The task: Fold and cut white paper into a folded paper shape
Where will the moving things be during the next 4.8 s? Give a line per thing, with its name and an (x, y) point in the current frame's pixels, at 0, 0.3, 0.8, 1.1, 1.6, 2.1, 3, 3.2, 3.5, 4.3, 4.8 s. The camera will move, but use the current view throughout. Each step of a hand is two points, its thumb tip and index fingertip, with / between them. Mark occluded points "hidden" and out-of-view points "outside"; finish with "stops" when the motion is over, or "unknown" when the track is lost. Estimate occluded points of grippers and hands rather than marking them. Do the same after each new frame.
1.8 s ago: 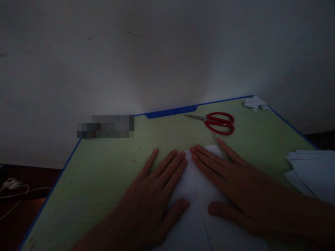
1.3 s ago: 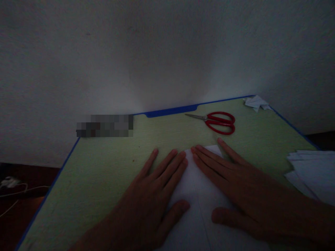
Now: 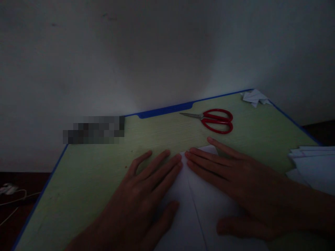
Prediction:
folded white paper sheet: (188, 215) (189, 216) (188, 217) (189, 217) (196, 238) (159, 193) (187, 250) outside (204, 224) outside outside
left hand: (170, 201)/(188, 167) (170, 202)/(190, 167) (170, 203)/(188, 166) (172, 207)/(186, 168) (177, 209)/(178, 168) outside (154, 190)/(151, 186) (147, 181)/(145, 167) (132, 206)/(135, 187) (165, 235)/(177, 201) (171, 187)/(171, 169)
right hand: (218, 228)/(189, 164) (216, 225)/(189, 165) (216, 224)/(189, 166) (223, 237)/(193, 164) (216, 186)/(193, 164) (200, 241)/(193, 194) (168, 183)/(164, 172) (174, 191)/(178, 180) (210, 177)/(206, 145) (179, 175)/(171, 155) (180, 177)/(180, 172)

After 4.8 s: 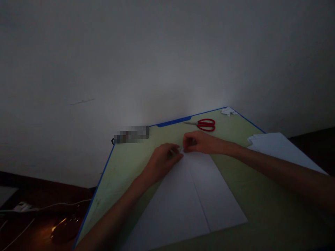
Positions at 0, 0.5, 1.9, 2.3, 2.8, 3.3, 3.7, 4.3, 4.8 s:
folded white paper sheet: (184, 201) (184, 202) (188, 210) (187, 209) (188, 209) (189, 209) (187, 209) (185, 209) (184, 207)
left hand: (180, 155)/(179, 149) (181, 158)/(180, 151) (182, 155)/(184, 159) (183, 153)/(183, 156) (184, 153)/(184, 157) stops
right hand: (185, 151)/(185, 149) (188, 158)/(187, 152) (187, 154)/(187, 154) (187, 154)/(186, 154) (185, 155)/(187, 156) stops

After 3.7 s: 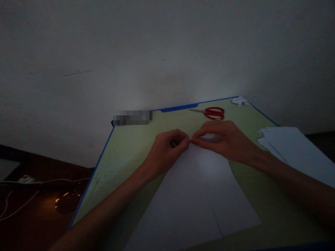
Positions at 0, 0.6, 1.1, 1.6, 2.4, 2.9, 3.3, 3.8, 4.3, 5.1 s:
folded white paper sheet: (191, 196) (189, 195) (188, 194) (190, 195) (187, 198) (191, 183) (190, 166) (191, 162) stops
left hand: (190, 141)/(190, 144) (192, 141)/(191, 145) (193, 140)/(192, 145) (193, 140)/(192, 144) (184, 178)/(191, 153) (184, 172)/(194, 146) (188, 178)/(195, 145) stops
right hand: (194, 141)/(192, 143) (193, 141)/(193, 142) (194, 141)/(195, 143) (193, 141)/(194, 142) (207, 177)/(195, 144) (206, 175)/(192, 142) (208, 183)/(193, 141) (206, 179)/(191, 139) (209, 183)/(193, 139) (208, 187)/(194, 139)

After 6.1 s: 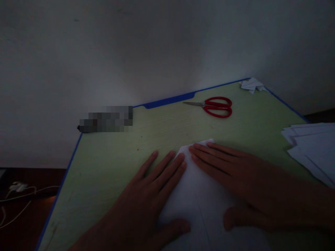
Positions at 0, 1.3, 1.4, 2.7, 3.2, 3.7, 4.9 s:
folded white paper sheet: (191, 208) (188, 217) (188, 216) (188, 218) (188, 219) (189, 219) (188, 244)
left hand: (186, 225)/(189, 167) (173, 211)/(185, 170) (173, 212)/(185, 171) (173, 210)/(185, 170) (173, 211)/(184, 170) (172, 211)/(184, 170) (177, 216)/(188, 177)
right hand: (219, 228)/(193, 158) (234, 233)/(191, 170) (233, 231)/(191, 169) (231, 233)/(191, 169) unknown

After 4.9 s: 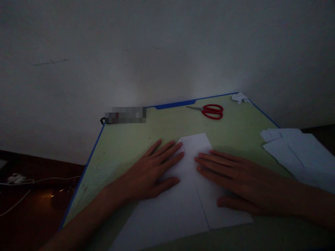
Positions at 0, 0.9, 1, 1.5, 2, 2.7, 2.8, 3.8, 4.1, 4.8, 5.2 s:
folded white paper sheet: (184, 197) (187, 193) (187, 193) (190, 191) (190, 190) (189, 191) (189, 191) (189, 191) (190, 192) (186, 183) (186, 183)
left hand: (177, 182)/(187, 155) (182, 202)/(193, 172) (181, 203)/(193, 171) (183, 208)/(195, 176) (183, 207)/(193, 174) unknown
right hand: (218, 201)/(198, 170) (219, 214)/(196, 176) (221, 217)/(196, 177) (225, 225)/(197, 176) (230, 231)/(198, 176) (231, 241)/(198, 177) (231, 241)/(198, 177) (231, 244)/(198, 178) (233, 245)/(200, 178) outside/(201, 189) (232, 250)/(199, 190)

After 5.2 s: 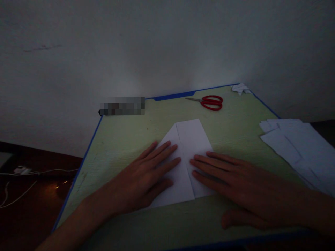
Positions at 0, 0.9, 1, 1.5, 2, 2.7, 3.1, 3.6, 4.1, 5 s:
folded white paper sheet: (181, 171) (174, 165) (174, 165) (171, 165) (175, 160) (172, 159) (172, 158) (172, 157) (168, 159) (158, 168)
white paper strip: hidden hidden hidden hidden hidden hidden hidden hidden (202, 151) (214, 147)
left hand: (169, 181)/(183, 161) (171, 191)/(189, 175) (172, 191)/(189, 175) (173, 191)/(189, 175) (169, 190)/(187, 180) (169, 200)/(190, 190) (170, 198)/(189, 190) (169, 198)/(190, 189) (170, 198)/(191, 188) (167, 202)/(186, 193)
right hand: (223, 230)/(194, 176) (222, 229)/(193, 174) (223, 228)/(194, 174) (222, 229)/(194, 177) (228, 233)/(195, 187) (225, 234)/(193, 185) (226, 234)/(194, 187) (226, 233)/(194, 186) (228, 244)/(197, 186) (235, 162)/(218, 151)

